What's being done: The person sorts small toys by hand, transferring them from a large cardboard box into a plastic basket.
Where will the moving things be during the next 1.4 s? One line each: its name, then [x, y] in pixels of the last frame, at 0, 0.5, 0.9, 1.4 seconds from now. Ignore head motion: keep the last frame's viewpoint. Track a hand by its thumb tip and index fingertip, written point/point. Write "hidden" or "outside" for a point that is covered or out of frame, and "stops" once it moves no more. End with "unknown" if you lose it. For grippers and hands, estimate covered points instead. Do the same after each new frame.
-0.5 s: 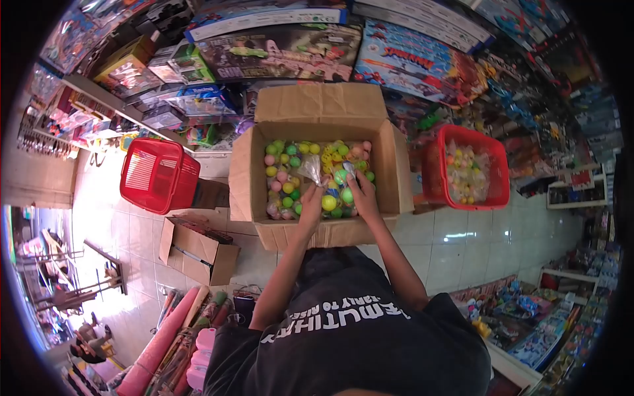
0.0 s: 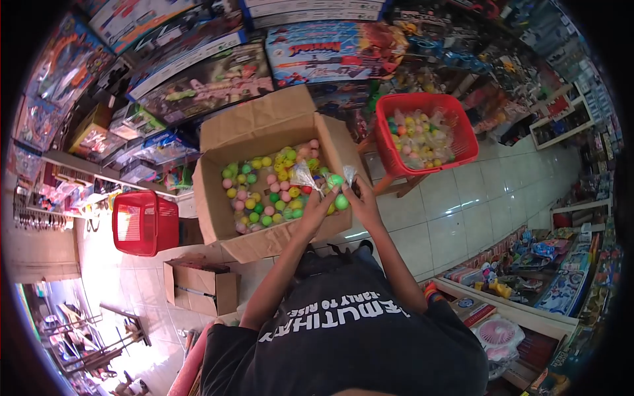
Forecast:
clear bag of green balls: [340, 189] [428, 197] [465, 187] [464, 127]
clear bag of yellow balls: [315, 188] [412, 186] [440, 178] [432, 126]
left hand: [334, 188]/[332, 180] [428, 194]/[423, 188] [449, 183]/[447, 180] [438, 129]/[436, 128]
right hand: [344, 187]/[346, 187] [431, 202]/[430, 197] [468, 192]/[467, 190] [467, 130]/[466, 129]

